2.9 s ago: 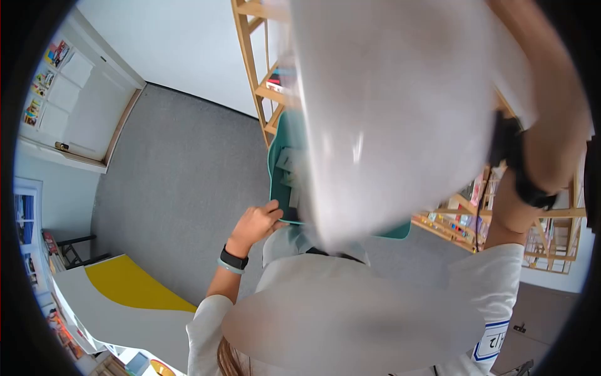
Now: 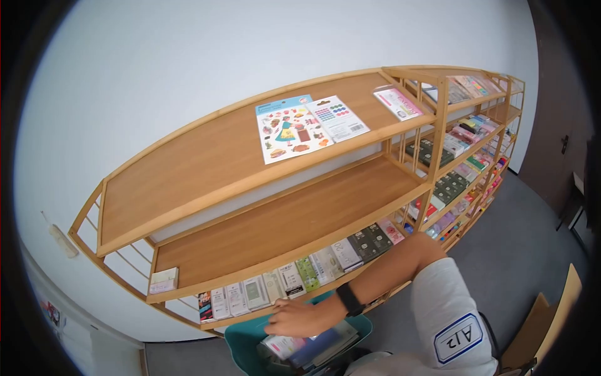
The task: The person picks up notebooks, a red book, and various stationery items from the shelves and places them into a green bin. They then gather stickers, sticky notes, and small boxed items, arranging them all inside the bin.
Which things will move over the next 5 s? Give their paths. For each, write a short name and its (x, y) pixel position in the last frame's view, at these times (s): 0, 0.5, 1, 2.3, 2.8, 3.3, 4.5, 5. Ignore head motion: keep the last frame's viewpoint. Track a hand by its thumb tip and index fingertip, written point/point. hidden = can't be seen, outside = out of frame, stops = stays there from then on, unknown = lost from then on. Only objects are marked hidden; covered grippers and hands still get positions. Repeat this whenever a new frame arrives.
green plastic bin: hidden (298, 340) (286, 343) hidden hidden (298, 340) (282, 344) (279, 347)
pink label packet: (398, 103) (399, 101) (360, 102) (269, 351) (269, 351) (269, 351) (269, 351) hidden
colored dot sticker packet: (338, 118) (338, 118) hidden hidden hidden (289, 125) (274, 355) hidden
cartoon girl sticker sheet: (291, 129) (291, 129) (291, 129) (291, 129) (291, 129) (294, 131) (302, 351) (282, 355)

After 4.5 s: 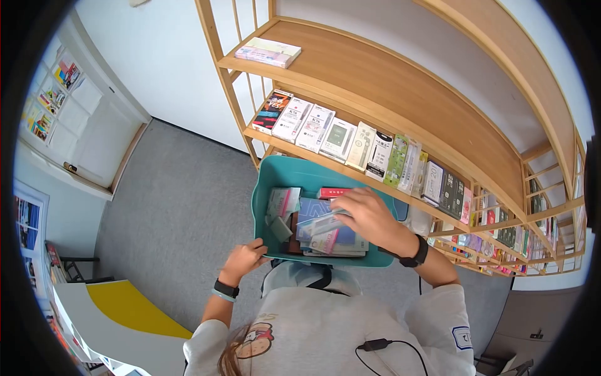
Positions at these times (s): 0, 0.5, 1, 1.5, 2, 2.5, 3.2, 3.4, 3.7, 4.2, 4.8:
green plastic bin: (321, 212) (318, 214) (312, 212) (316, 211) (321, 216) (332, 254) (378, 338) (383, 360) (398, 369) (446, 349) (477, 325)
cartoon girl sticker sheet: (317, 228) (511, 273) stops
small pastel notepad pack: (269, 52) (261, 49) (293, 142) (283, 233) stops
left hand: (269, 259)/(262, 254) (267, 259)/(259, 254) (264, 258)/(257, 253) (262, 257)/(256, 252) (259, 255)/(255, 249) (259, 255)/(260, 248) (345, 327)/(348, 320) (366, 350)/(369, 344) (393, 354)/(399, 349) (445, 327)/(449, 322) (471, 313)/(473, 307)
right hand: (341, 216)/(340, 206) (261, 62)/(278, 40) (284, 165)/(281, 118) (349, 215)/(362, 197) (380, 220)/(386, 216) (379, 293)/(385, 291) (380, 373)/(382, 370) outside outside outside (471, 355)/(469, 354)

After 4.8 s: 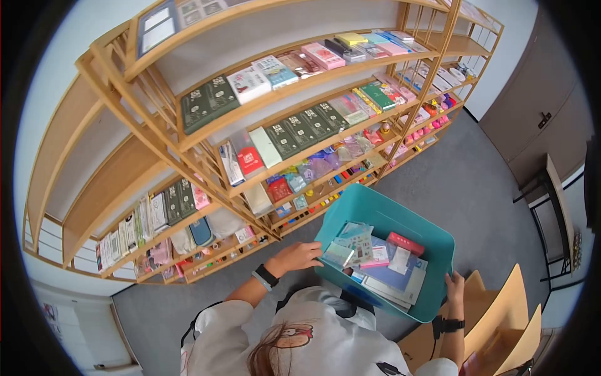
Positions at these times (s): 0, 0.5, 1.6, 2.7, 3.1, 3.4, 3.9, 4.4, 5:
green plastic bin: (385, 254) (385, 205) (368, 169) (364, 159) (364, 159) (362, 162) (363, 159) (364, 160) (366, 166)
left hand: (321, 267)/(316, 258) (337, 248)/(328, 244) (348, 217)/(343, 215) (348, 208)/(342, 209) (345, 210)/(338, 206) (341, 210)/(336, 207) (343, 209)/(336, 203) (345, 209)/(339, 208) (344, 213)/(340, 213)
right hand: (447, 274)/(446, 273) (441, 202)/(439, 200) (407, 145)/(404, 144) (428, 52)/(421, 50) outside outside outside outside (385, 73)/(379, 68)

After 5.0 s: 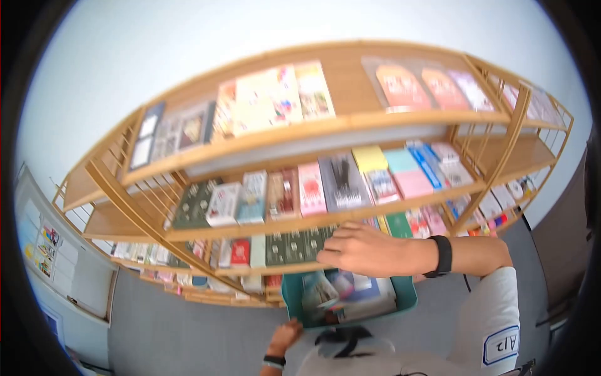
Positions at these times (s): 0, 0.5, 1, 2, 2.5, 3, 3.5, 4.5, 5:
peach illustrated sticker packs: (269, 98) (269, 100) (274, 74) (338, 296) (316, 305) stops
orange sticker packet: (443, 88) (443, 88) (443, 88) (443, 88) (443, 88) (443, 88) (442, 87) (395, 92) (401, 64)
orange sticker packet: (401, 86) (401, 86) (401, 86) (401, 86) (401, 86) (401, 86) (401, 86) (396, 100) (395, 72)
right hand: (341, 260)/(333, 255) (268, 99)/(282, 65) (290, 56)/(296, 44) (350, 296)/(351, 290) (354, 288)/(352, 282) (435, 80)/(426, 67) (433, 81)/(428, 67) (387, 76)/(389, 70) (420, 41)/(418, 29)

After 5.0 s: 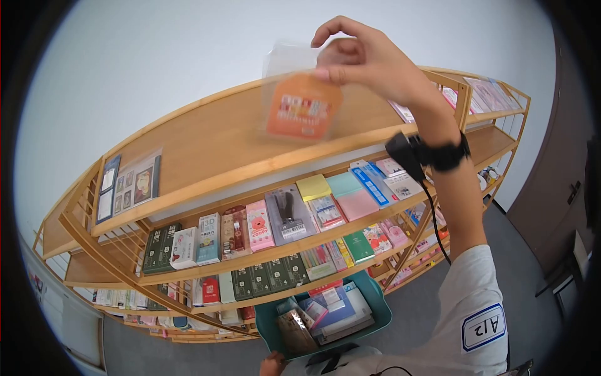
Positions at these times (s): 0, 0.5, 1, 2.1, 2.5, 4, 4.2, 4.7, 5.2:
green plastic bin: (323, 315) (318, 318) (322, 316) (317, 320) (317, 316) (297, 322) (294, 321) (301, 330) (309, 326)
orange sticker packet: (302, 105) (319, 314) (325, 326) (325, 326) hidden hidden hidden hidden hidden
orange sticker packet: (304, 111) (318, 314) (327, 309) stops
purple memo packet: (403, 112) (403, 112) (403, 112) (360, 290) (325, 328) stops
framed-art sticker sheet: (136, 184) (136, 184) (136, 184) (136, 184) (136, 184) (119, 174) (120, 177) (130, 175) (232, 276)
navy and white label pack: (107, 190) (107, 190) (107, 190) (107, 190) (107, 190) (107, 190) (107, 190) (116, 199) (172, 254)
right hand: (316, 78)/(318, 64) (317, 318)/(314, 311) (379, 184)/(382, 170) (362, 282)/(364, 275) (312, 296)/(311, 290) (105, 158)/(114, 154) (107, 165)/(114, 158) (114, 162)/(118, 153) unknown

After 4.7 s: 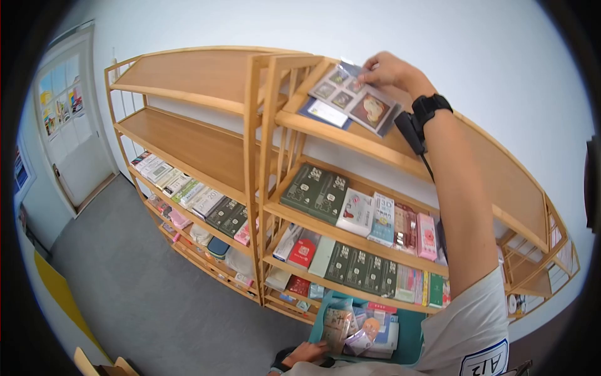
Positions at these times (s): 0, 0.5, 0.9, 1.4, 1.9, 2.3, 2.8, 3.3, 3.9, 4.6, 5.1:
green plastic bin: (366, 331) (367, 330) (368, 329) (372, 330) (372, 327) (369, 326) (371, 325) (374, 328) stops
framed-art sticker sheet: (355, 99) (386, 259) (388, 339) (345, 337) (335, 326) stops
navy and white label pack: (329, 106) (347, 208) (354, 268) (358, 314) hidden hidden hidden hidden hidden hidden hidden
small white stationery pack: (498, 266) (498, 266) (498, 266) (498, 266) (498, 266) (498, 266) (498, 266) (498, 266) (498, 266) (495, 263) (506, 299)

